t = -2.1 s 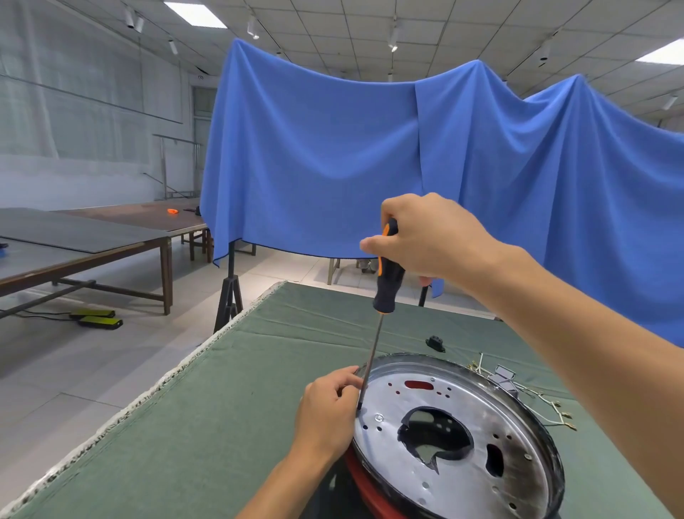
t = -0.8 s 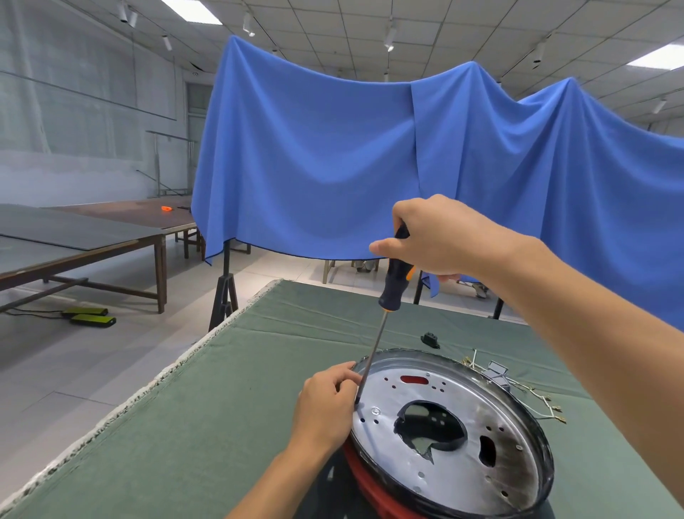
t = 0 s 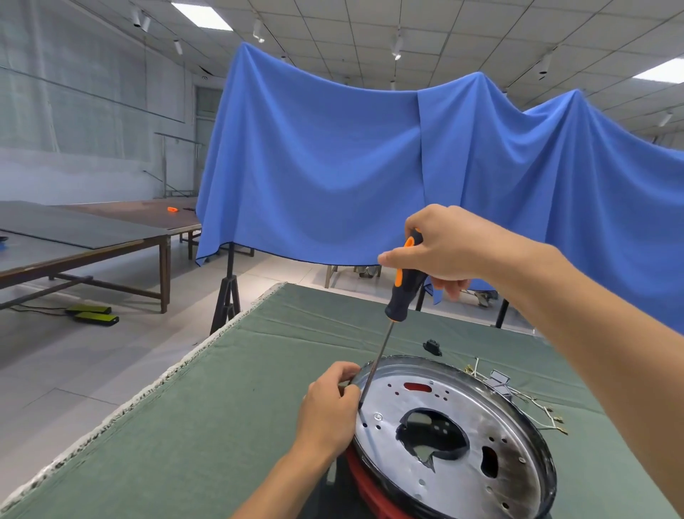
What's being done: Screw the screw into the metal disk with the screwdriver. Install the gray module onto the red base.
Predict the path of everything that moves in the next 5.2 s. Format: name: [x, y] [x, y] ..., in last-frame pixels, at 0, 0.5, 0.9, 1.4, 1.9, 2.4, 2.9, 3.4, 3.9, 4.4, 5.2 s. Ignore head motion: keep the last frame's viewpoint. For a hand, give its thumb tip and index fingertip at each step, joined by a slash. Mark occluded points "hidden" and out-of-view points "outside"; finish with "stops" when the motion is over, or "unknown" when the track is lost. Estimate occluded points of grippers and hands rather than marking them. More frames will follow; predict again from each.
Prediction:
black and orange screwdriver: [399, 306] [396, 300] [402, 301] [424, 250] [459, 271] [458, 349] [434, 398] hidden hidden hidden [466, 410]
round red base with metal disk: [447, 443] [445, 447] [446, 455] [446, 456] [360, 350] [344, 327] [347, 330] [383, 333] [368, 377] [364, 387] [386, 393]
left hand: [353, 387]/[369, 374] [352, 388]/[364, 373] [356, 397]/[364, 374] [357, 405]/[371, 372] [296, 377]/[306, 366] [337, 381]/[367, 389] [344, 389]/[369, 395] [362, 387]/[393, 405] [281, 354]/[291, 353] [303, 352]/[283, 348] [376, 375]/[357, 413]
right hand: [381, 258]/[416, 257] [398, 255]/[417, 253] [396, 260]/[414, 260] [423, 196]/[442, 190] [476, 252]/[506, 252] [475, 343]/[499, 349] [440, 403]/[453, 390] [400, 409]/[405, 400] [445, 408]/[428, 391] [400, 421]/[396, 404] [485, 392]/[473, 379]

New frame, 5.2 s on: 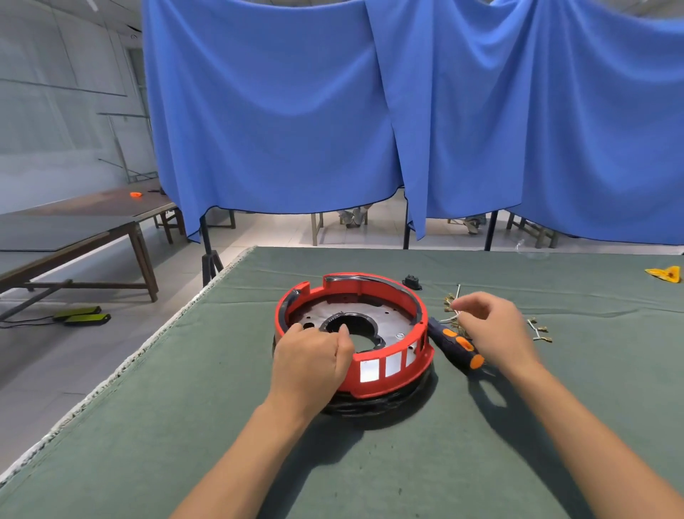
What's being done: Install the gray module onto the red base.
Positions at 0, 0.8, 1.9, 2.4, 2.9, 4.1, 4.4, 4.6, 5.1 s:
round red base with metal disk: [353, 340] [359, 335] [350, 337] [351, 338] [350, 337] [323, 332] [325, 334] stops
small gray module: hidden [482, 325] [416, 317] [387, 340] [373, 353] [367, 332] [381, 342] [378, 349] [360, 350]
left hand: [338, 324]/[324, 367] [344, 326]/[337, 359] [320, 328]/[333, 312] [298, 321]/[310, 319] [312, 316]/[313, 333] [301, 284]/[304, 329] [287, 308]/[290, 327] [318, 319]/[322, 306] [358, 334]/[356, 333]
right hand: [463, 317]/[449, 307] [472, 322]/[477, 318] [422, 311]/[398, 309] [395, 334]/[376, 336] [386, 354]/[365, 355] [376, 324]/[360, 319] [386, 333]/[369, 329] [384, 341]/[370, 338] [355, 353]/[359, 346]

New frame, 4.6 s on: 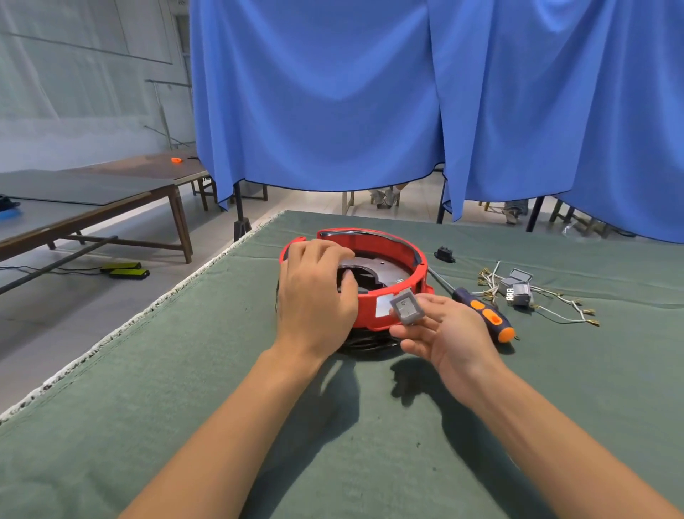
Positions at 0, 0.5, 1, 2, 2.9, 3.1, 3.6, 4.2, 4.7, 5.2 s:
round red base with metal disk: [355, 289] [354, 288] [353, 288] [358, 282] [369, 282] [369, 281] [372, 283] [372, 286] [372, 284] [377, 280]
small gray module: [406, 307] [389, 303] [386, 311] [393, 304] [386, 301] [387, 303] [388, 304] [386, 307] hidden hidden
left hand: [347, 269]/[351, 258] [388, 286]/[385, 288] [363, 292]/[377, 292] [386, 294]/[378, 292] [386, 289]/[378, 288] [385, 309]/[376, 288] [393, 301]/[384, 289] [389, 288]/[394, 281] [415, 297]/[406, 296] [423, 286]/[407, 297]
right hand: [413, 300]/[399, 296] [383, 305]/[386, 302] [382, 323]/[390, 309] [395, 303]/[404, 300] [384, 302]/[388, 284] [390, 316]/[393, 288] [391, 309]/[392, 293] [401, 297]/[402, 285] [424, 295]/[412, 270] [537, 307]/[537, 284]

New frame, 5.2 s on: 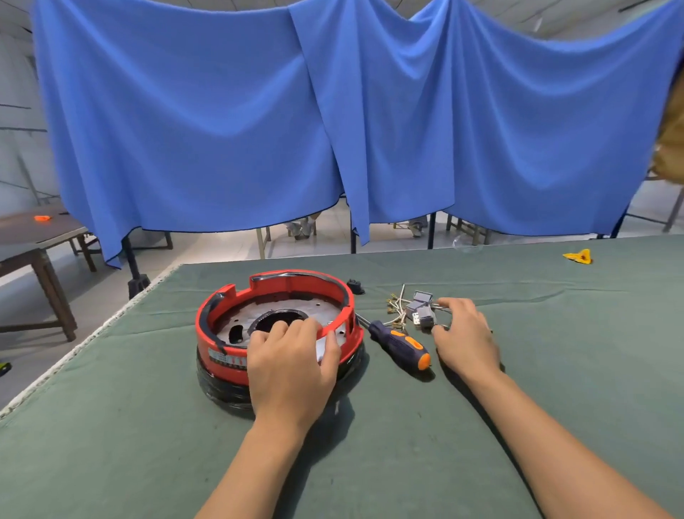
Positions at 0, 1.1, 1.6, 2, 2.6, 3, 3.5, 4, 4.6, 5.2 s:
round red base with metal disk: [280, 337] [276, 331] [274, 335] [272, 335] [276, 338] [276, 338] [276, 338] [277, 338] [279, 337] [296, 337]
small gray module: [424, 317] [386, 295] [371, 307] [347, 339] [330, 353] [327, 352] [323, 350] [323, 347] [324, 349] [322, 357]
left hand: [328, 334]/[316, 348] [311, 335]/[308, 342] [314, 335]/[310, 344] [276, 336]/[293, 337] [301, 357]/[310, 335] [324, 350]/[314, 337] [334, 352]/[316, 337] [326, 348]/[313, 337] [321, 341]/[311, 336] [318, 339]/[314, 337]
right hand: [441, 326]/[437, 303] [390, 283]/[364, 307] [369, 296]/[353, 322] [332, 325]/[334, 347] [318, 332]/[324, 354] [314, 331]/[332, 353] [314, 327]/[332, 354] [314, 333]/[325, 354] [326, 347]/[314, 313] [323, 344]/[320, 333]

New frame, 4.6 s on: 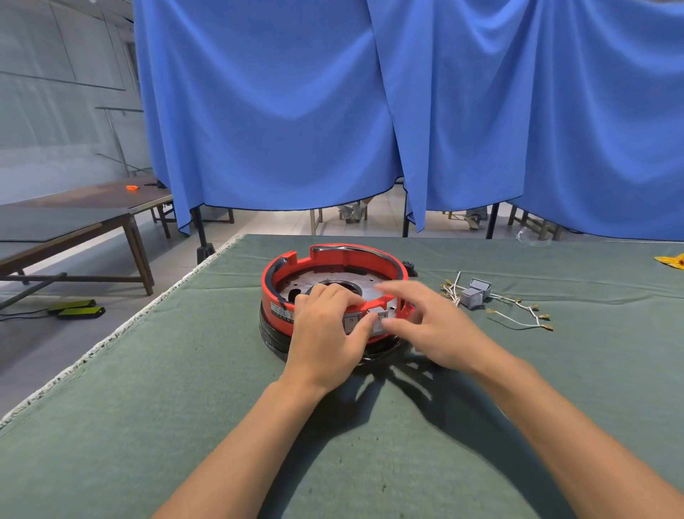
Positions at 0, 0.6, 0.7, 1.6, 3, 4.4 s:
round red base with metal disk: [336, 303] [350, 306] [350, 306] [350, 306] [353, 308] [358, 298]
small gray module: [471, 297] [471, 297] [471, 297] [471, 297] hidden [445, 277]
left hand: [375, 311]/[365, 307] [372, 309]/[368, 308] [373, 319]/[367, 307] [378, 319]/[370, 305] [392, 324]/[387, 319] [385, 326]/[385, 307]
right hand: [379, 319]/[369, 285] [375, 315]/[374, 304] [378, 319]/[374, 304] [375, 326]/[373, 305] [431, 291]/[425, 292] [451, 276]/[443, 274]

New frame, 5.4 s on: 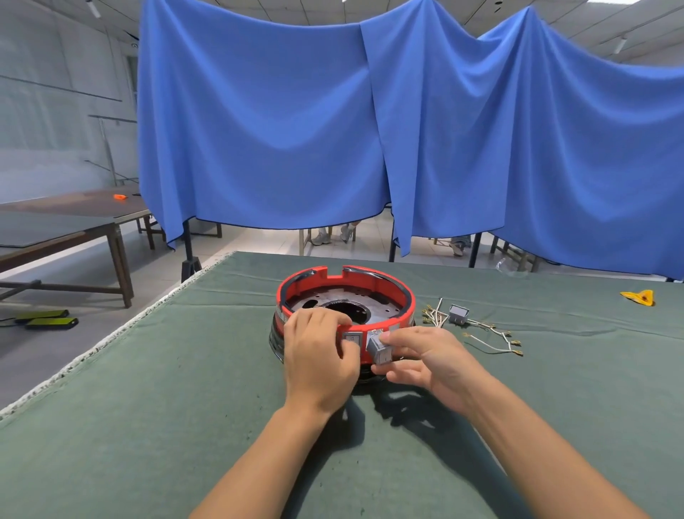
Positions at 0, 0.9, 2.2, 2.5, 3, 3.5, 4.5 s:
left hand: [345, 341]/[350, 327] [382, 344]/[366, 330] [376, 329]/[362, 325] [378, 351]/[365, 327] [373, 353]/[364, 330] [381, 334]/[361, 336] [383, 327]/[373, 331]
right hand: [375, 337]/[374, 340] [376, 331]/[379, 340] [377, 330]/[382, 324] [384, 351]/[380, 327] [385, 347]/[381, 326] [400, 335]/[391, 324] [442, 309]/[451, 292]

